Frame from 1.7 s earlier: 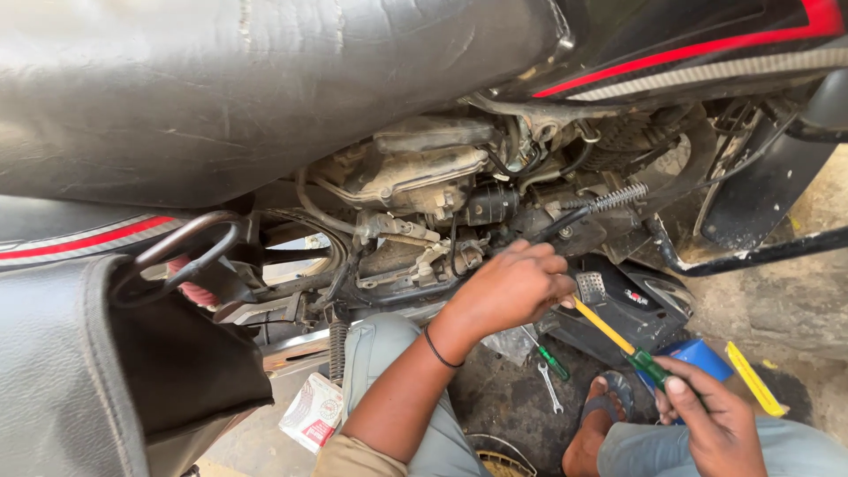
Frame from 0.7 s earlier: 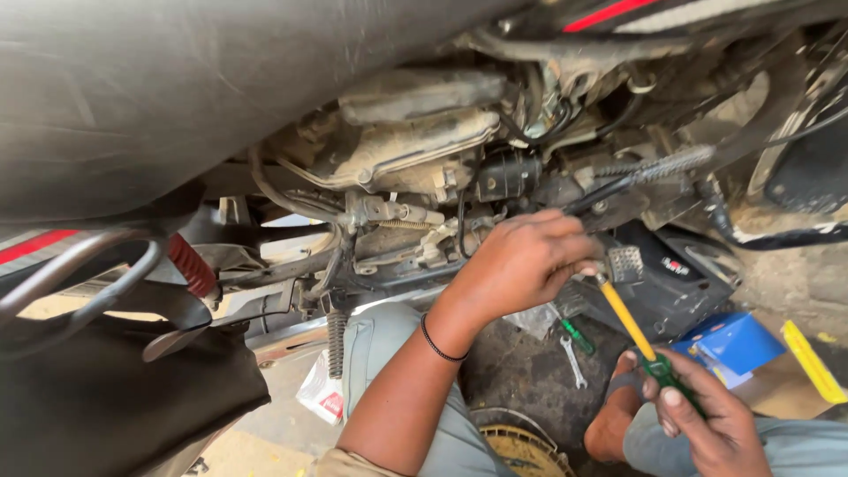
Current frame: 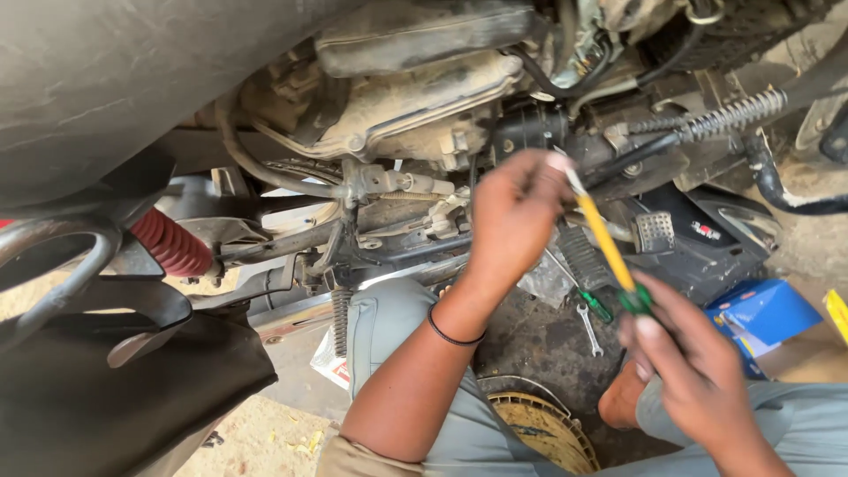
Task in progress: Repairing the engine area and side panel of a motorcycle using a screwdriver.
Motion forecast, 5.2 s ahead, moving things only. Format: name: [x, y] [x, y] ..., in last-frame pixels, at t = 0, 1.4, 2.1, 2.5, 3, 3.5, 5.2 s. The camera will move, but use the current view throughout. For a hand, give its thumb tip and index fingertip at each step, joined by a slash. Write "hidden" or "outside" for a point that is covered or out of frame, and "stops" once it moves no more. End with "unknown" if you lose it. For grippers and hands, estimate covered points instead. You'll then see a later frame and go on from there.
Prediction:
screwdriver with green handle and yellow shaft: [620, 272] [600, 181] [597, 173] [592, 172] [587, 174] [580, 161] hidden
left hand: [561, 162]/[572, 165] [580, 123]/[564, 146] [576, 116]/[569, 145] [581, 111]/[568, 144] [562, 115]/[565, 143] [560, 116]/[567, 145] [546, 249]/[541, 201]
right hand: [646, 326]/[638, 281] [624, 191]/[599, 166] [618, 183]/[595, 149] [608, 179]/[587, 147] [599, 179]/[573, 152] [592, 167]/[573, 144] unknown

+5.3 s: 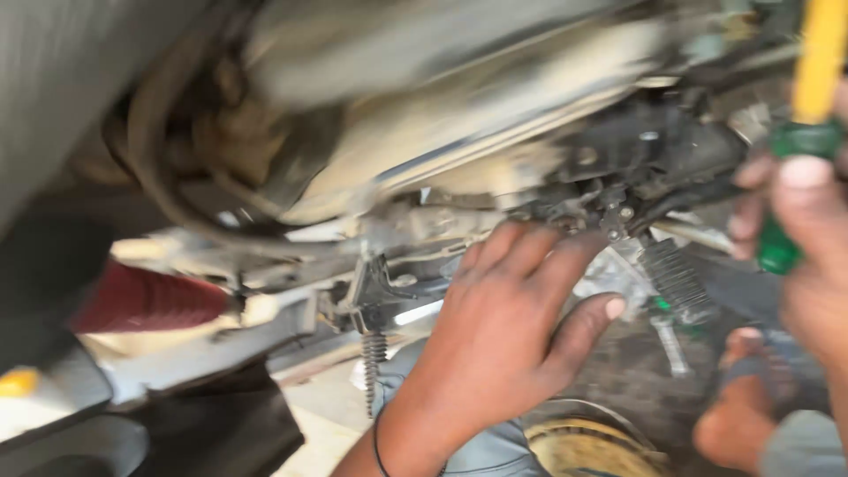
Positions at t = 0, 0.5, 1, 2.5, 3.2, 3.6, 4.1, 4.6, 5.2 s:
screwdriver with green handle and yellow shaft: [812, 113] [820, 61] [811, 61] [805, 125] [744, 146] [676, 203] [666, 211] [648, 230] [763, 200]
left hand: [613, 319]/[600, 248] [712, 267]/[699, 215] [693, 157]/[691, 48] [619, 167]/[594, 133] [585, 190]/[556, 170] [672, 184]/[617, 133] [685, 181]/[631, 121] [676, 174]/[645, 153] [647, 111]/[555, 125]
right hand: [813, 191]/[801, 147] [829, 124]/outside [840, 152]/outside [820, 198]/[820, 104] [770, 204]/[745, 149] [719, 277]/[690, 183] [709, 263]/[672, 199] [689, 281]/[653, 219] [797, 258]/[765, 195]

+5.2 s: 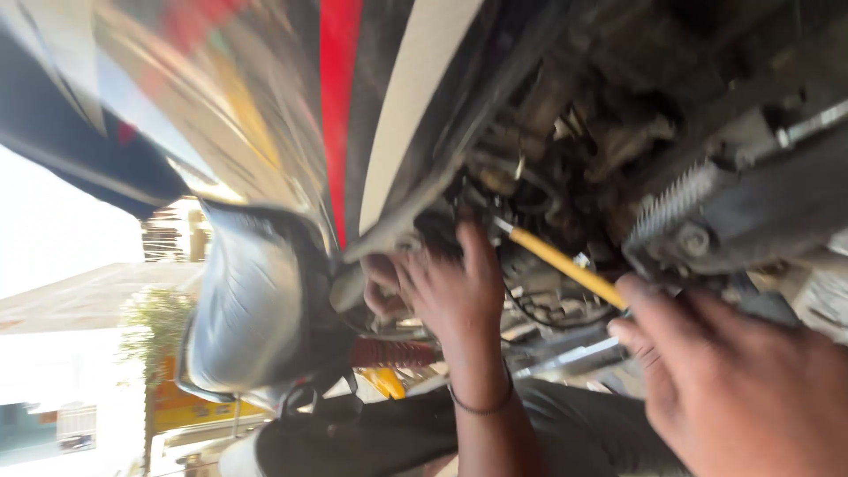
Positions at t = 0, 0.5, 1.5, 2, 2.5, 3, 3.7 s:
screwdriver with green handle and yellow shaft: [599, 288] [618, 321] [568, 328] [541, 342] [564, 352] [594, 368] [621, 371]
left hand: [473, 230]/[439, 239] [489, 191]/[463, 201] [452, 264]/[418, 227] [461, 256]/[484, 243] [541, 360]/[549, 342] [576, 376]/[582, 354] [539, 343]/[541, 326]
right hand: [635, 343]/[628, 285] [641, 368]/[656, 321] [563, 372]/[590, 327] [604, 437]/[634, 390] [607, 396]/[594, 335] [631, 420]/[613, 363] [684, 406]/[699, 377]

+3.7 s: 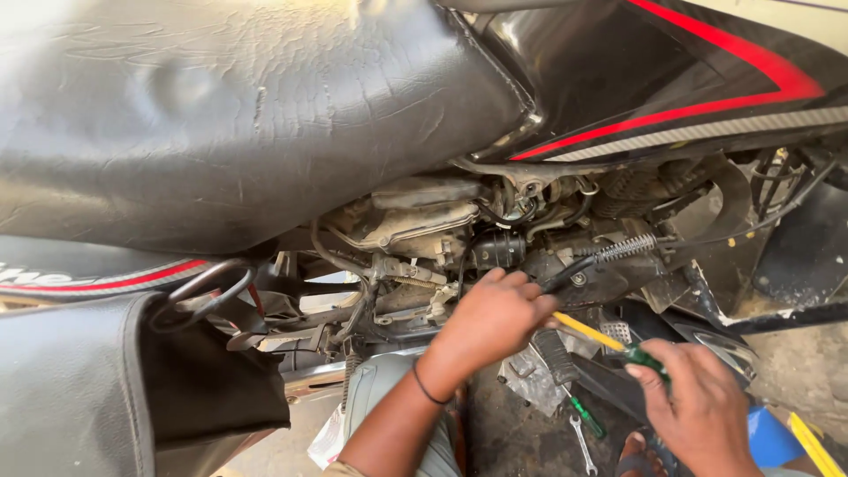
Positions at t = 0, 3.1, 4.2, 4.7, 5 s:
screwdriver with green handle and yellow shaft: [612, 343] outside [558, 280] [555, 275] [550, 269]
left hand: [553, 324]/[546, 313] [428, 333]/[343, 199] [525, 221]/[540, 220] [519, 227]/[532, 222] [534, 218]/[498, 184]
right hand: [626, 364]/[642, 346] outside [572, 319]/[578, 287] [581, 318]/[591, 288] [561, 301]/[564, 267]

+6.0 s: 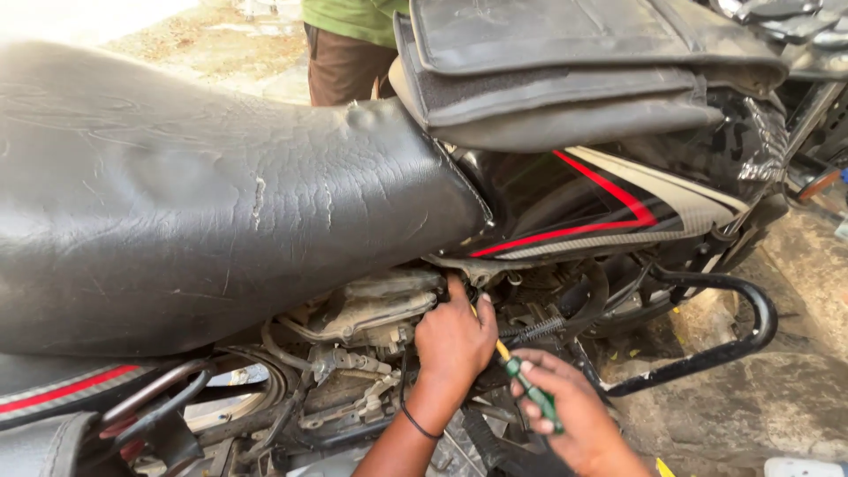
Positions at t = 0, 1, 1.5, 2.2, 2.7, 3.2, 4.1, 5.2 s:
left hand: [485, 300]/[450, 280] [489, 297]/[451, 273] [490, 295]/[455, 274] [487, 296]/[449, 275] [494, 292]/[455, 279] [489, 298]/[456, 281] [489, 311]/[462, 295] [490, 308]/[458, 291]
right hand: [524, 374]/[517, 357] [535, 368]/[542, 336] [527, 380]/[530, 349] [531, 370]/[520, 353] [528, 369]/[526, 352] [533, 362]/[525, 342] [536, 369]/[523, 356] [523, 386]/[518, 357]

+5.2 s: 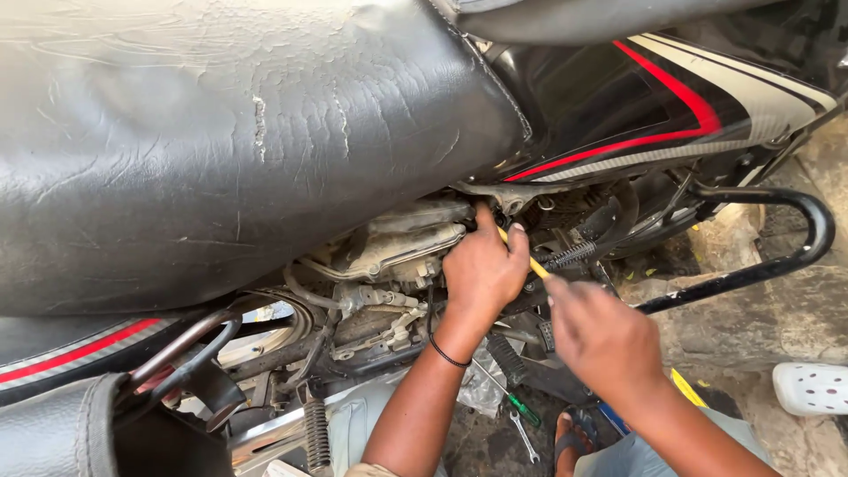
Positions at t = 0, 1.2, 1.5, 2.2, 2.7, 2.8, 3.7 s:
screwdriver with green handle and yellow shaft: [542, 273] [540, 283] [541, 273] [546, 275] [563, 285] [575, 276] [574, 267]
left hand: [517, 228]/[480, 211] [520, 227]/[478, 207] [519, 227]/[484, 213] [520, 228]/[481, 209] [527, 224]/[467, 196] [549, 248]/[482, 213] [544, 221]/[550, 227]
right hand: [554, 308]/[550, 278] [556, 296]/[551, 278] [549, 305]/[547, 274] [548, 298]/[553, 280] [582, 310]/[570, 293] [591, 305]/[586, 282] [590, 297]/[583, 275]

